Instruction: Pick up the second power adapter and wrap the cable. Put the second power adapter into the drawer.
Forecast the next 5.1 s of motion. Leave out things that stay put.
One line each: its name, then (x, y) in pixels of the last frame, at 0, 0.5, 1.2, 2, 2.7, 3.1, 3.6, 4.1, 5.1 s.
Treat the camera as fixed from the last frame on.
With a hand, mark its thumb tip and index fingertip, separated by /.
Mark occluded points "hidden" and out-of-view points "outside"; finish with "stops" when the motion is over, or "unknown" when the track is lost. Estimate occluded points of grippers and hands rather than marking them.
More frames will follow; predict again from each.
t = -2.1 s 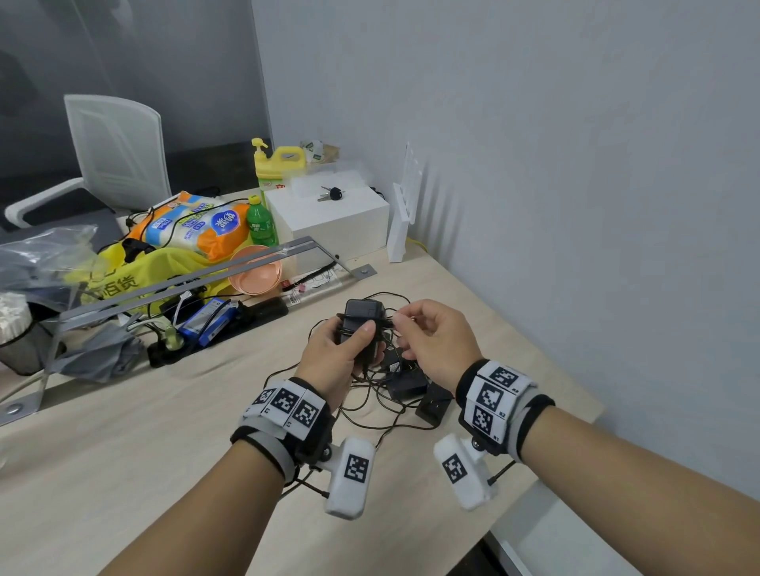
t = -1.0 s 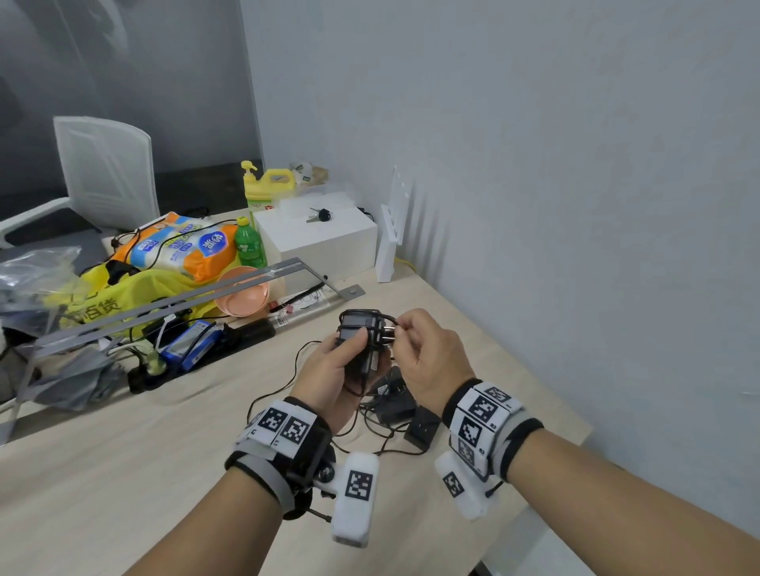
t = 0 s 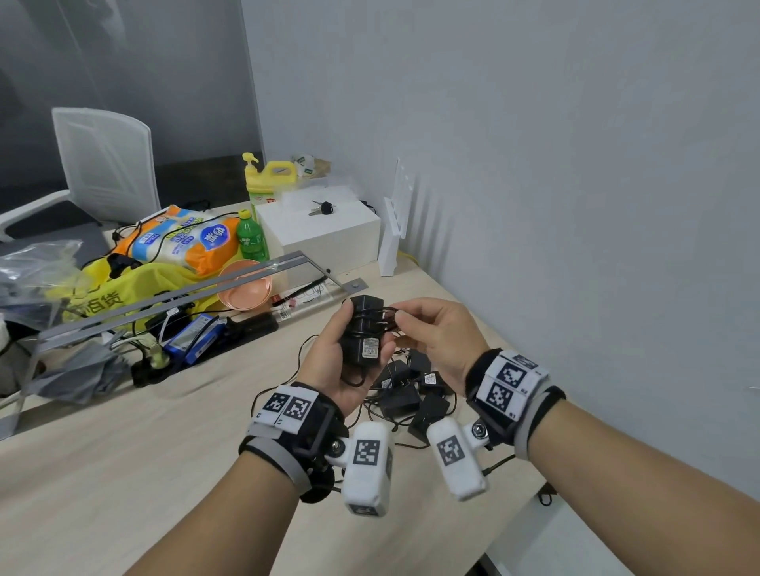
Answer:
black power adapter with cable: (363, 330) (350, 323) (327, 315) (435, 381) (577, 484) (592, 498) (555, 518) (528, 497) (551, 486)
left hand: (356, 301)/(384, 309) (340, 297)/(370, 303) (312, 288)/(348, 290) (424, 378)/(437, 359) (575, 505)/(583, 470) (595, 519)/(600, 481) (548, 499)/(542, 478) (522, 502)/(542, 481) (516, 478)/(515, 454)
right hand: (394, 318)/(385, 312) (383, 326)/(380, 322) (409, 331)/(394, 329) (438, 396)/(434, 382) (585, 518)/(604, 459) (600, 528)/(596, 485) (565, 539)/(576, 533) (520, 507)/(533, 493) (564, 484)/(562, 480)

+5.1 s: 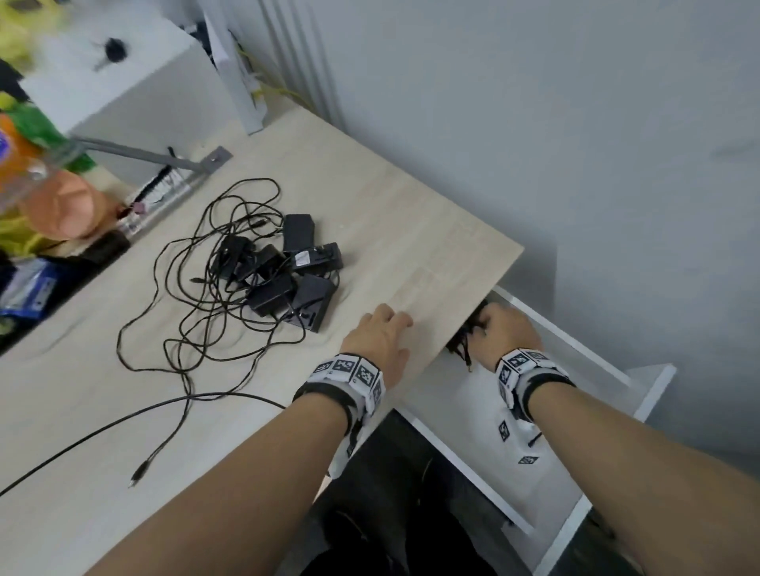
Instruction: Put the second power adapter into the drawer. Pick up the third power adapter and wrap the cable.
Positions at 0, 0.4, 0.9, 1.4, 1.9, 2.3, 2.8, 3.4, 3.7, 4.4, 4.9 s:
black power adapter with white label and cable: (317, 258) (317, 258) (316, 258) (297, 257) (315, 257) (272, 219) outside (166, 89) (86, 179) (145, 195) (114, 238)
left hand: (406, 347)/(410, 319) (330, 338)/(328, 318) (274, 310)/(267, 295) (266, 319)/(266, 317) (235, 349)/(251, 317) (225, 319)/(231, 312) (139, 215)/(101, 168) outside outside (116, 268)/(124, 280) (81, 238)/(86, 215)
right hand: (478, 331)/(480, 325) (392, 281)/(398, 274) (329, 260)/(332, 246) (295, 269)/(297, 261) (321, 264)/(319, 247) (270, 223)/(265, 203) outside (151, 53)/(168, 63) (64, 137)/(46, 194) (84, 141)/(139, 176) (83, 163)/(125, 185)

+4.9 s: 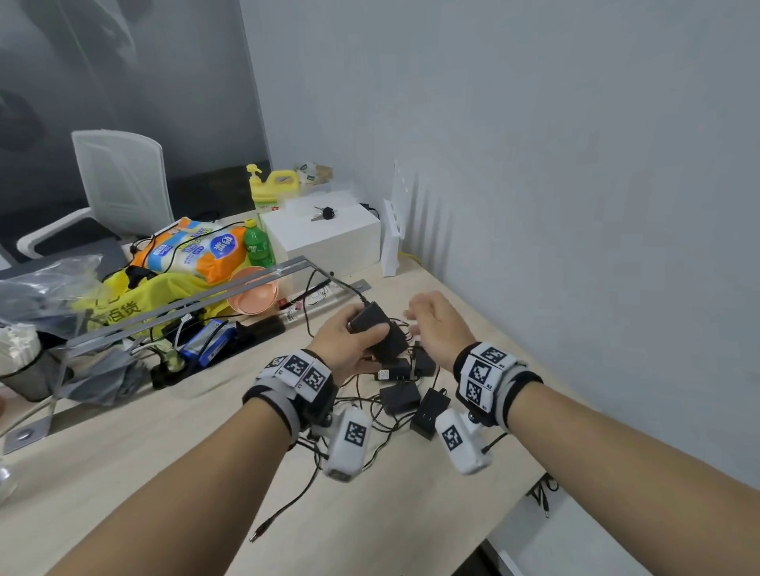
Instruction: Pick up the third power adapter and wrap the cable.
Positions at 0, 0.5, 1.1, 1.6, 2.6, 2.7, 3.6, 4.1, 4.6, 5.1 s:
black power adapter with white label and cable: (378, 331) (351, 321) (345, 288) (369, 310) (349, 299) (348, 309) (356, 319) (364, 341) (378, 353) (364, 326)
left hand: (385, 329)/(380, 316) (358, 326)/(362, 315) (350, 287)/(360, 284) (380, 315)/(387, 295) (358, 316)/(341, 297) (355, 325)/(344, 299) (367, 332)/(349, 313) (366, 365)/(372, 328) (381, 362)/(375, 348) (372, 333)/(368, 322)
right hand: (413, 294)/(408, 306) (407, 287)/(412, 301) (373, 317)/(378, 330) (369, 329)/(389, 319) (368, 323)/(388, 345) (364, 323)/(386, 340) (377, 343)/(393, 366) (371, 304)/(386, 310) (368, 315)/(381, 326) (380, 307)/(384, 326)

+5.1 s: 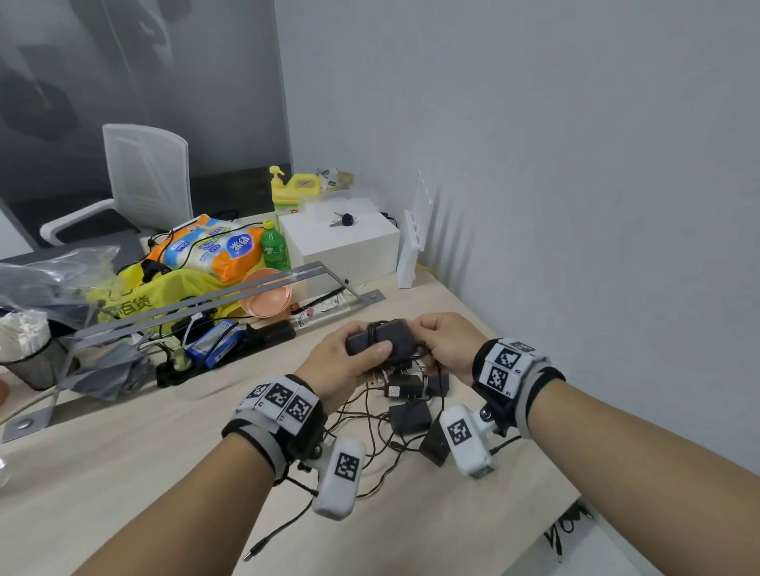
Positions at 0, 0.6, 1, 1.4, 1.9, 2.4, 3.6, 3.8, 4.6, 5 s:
black power adapter with white label and cable: (382, 342) (361, 341) (372, 359) (361, 330) (371, 358) (388, 364) (381, 352) (386, 348) (391, 328) (382, 326)
left hand: (390, 350)/(386, 337) (377, 348)/(373, 323) (380, 369)/(383, 340) (367, 330)/(363, 313) (385, 373)/(385, 341) (406, 369)/(398, 341) (378, 338)/(395, 343) (384, 331)/(399, 336) (420, 349)/(383, 290) (394, 337)/(390, 314)
right hand: (400, 322)/(404, 343) (373, 347)/(398, 361) (395, 320)/(402, 327) (387, 343)/(385, 357) (380, 354)/(393, 351) (395, 316)/(402, 322) (399, 330)/(386, 322) (400, 326)/(389, 321) (410, 318)/(396, 316) (408, 317)/(394, 313)

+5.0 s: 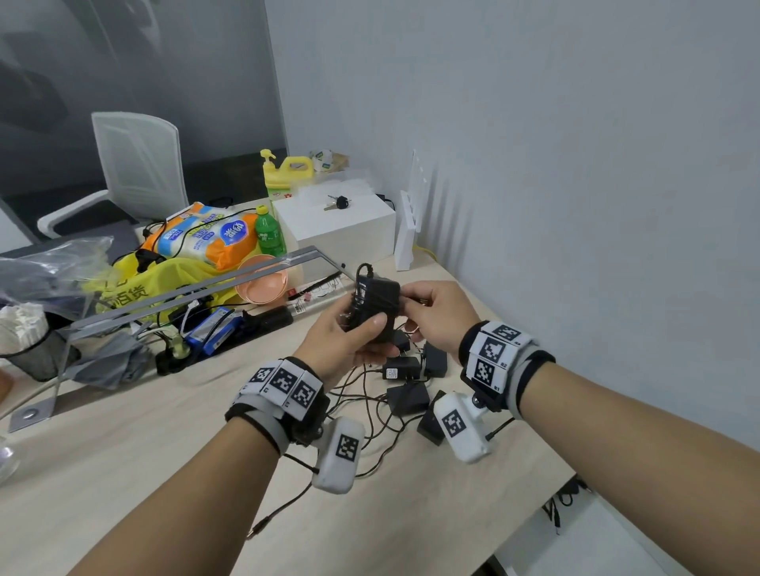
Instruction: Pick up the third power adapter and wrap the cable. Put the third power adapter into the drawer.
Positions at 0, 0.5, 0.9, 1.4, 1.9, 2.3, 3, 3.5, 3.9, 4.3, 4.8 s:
black power adapter with white label and cable: (373, 308) (373, 304) (383, 308) (393, 306) (379, 298) (357, 282) (394, 320) (563, 420) (605, 510) (613, 520) (586, 517)
left hand: (384, 318)/(380, 295) (385, 311)/(381, 293) (399, 317)/(392, 299) (400, 287)/(403, 291) (382, 289)/(387, 286) (352, 275)/(372, 283) (395, 315)/(398, 314) (554, 408)/(553, 414) (610, 510)/(591, 482) (584, 499)/(595, 498) (565, 491)/(567, 489)
right hand: (399, 298)/(384, 294) (393, 291)/(395, 281) (398, 285)/(405, 289) (414, 276)/(409, 284) (403, 294)/(400, 291) (415, 292)/(401, 276) (439, 319)/(450, 299) (548, 446)/(563, 396) (617, 517)/(602, 500) (607, 528)/(607, 498) (576, 541)/(591, 497)

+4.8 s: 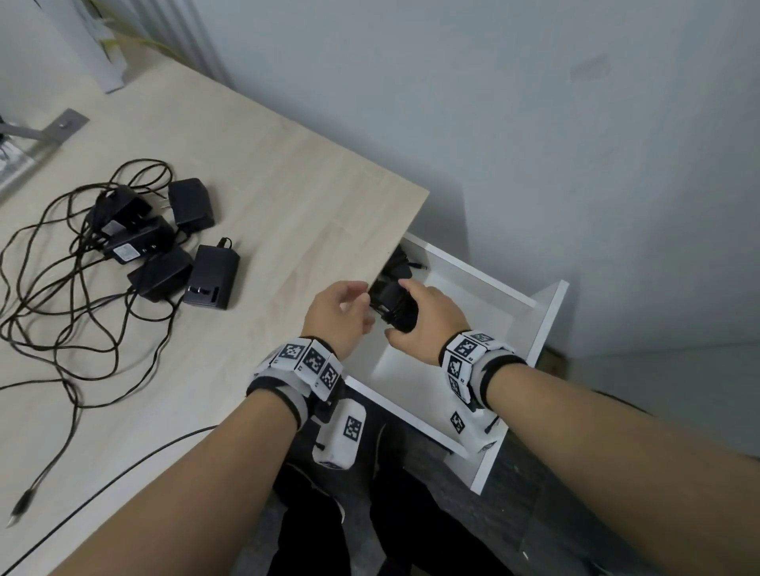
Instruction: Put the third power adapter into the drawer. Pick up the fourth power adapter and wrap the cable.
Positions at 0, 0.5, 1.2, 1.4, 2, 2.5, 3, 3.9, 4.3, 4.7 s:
black power adapter with white label and cable: (394, 304) (359, 328) (361, 335) stops
black power adapter with cable: (190, 204) (190, 204) (190, 204) (190, 204) (185, 202) (208, 199) (202, 106) (106, 62) outside outside
left hand: (362, 292)/(368, 287) (341, 316)/(338, 295) (308, 309)/(304, 283) (266, 305)/(263, 280) (88, 318)/(87, 288) (125, 329)/(130, 288) (43, 329)/(37, 336) outside outside outside
right hand: (387, 331)/(401, 281) (341, 338)/(348, 311) (368, 313)/(375, 307) (353, 278)/(361, 278) (148, 228)/(159, 195) (171, 220)/(202, 197) (167, 132)/(200, 112) (114, 101)/(142, 59) outside outside

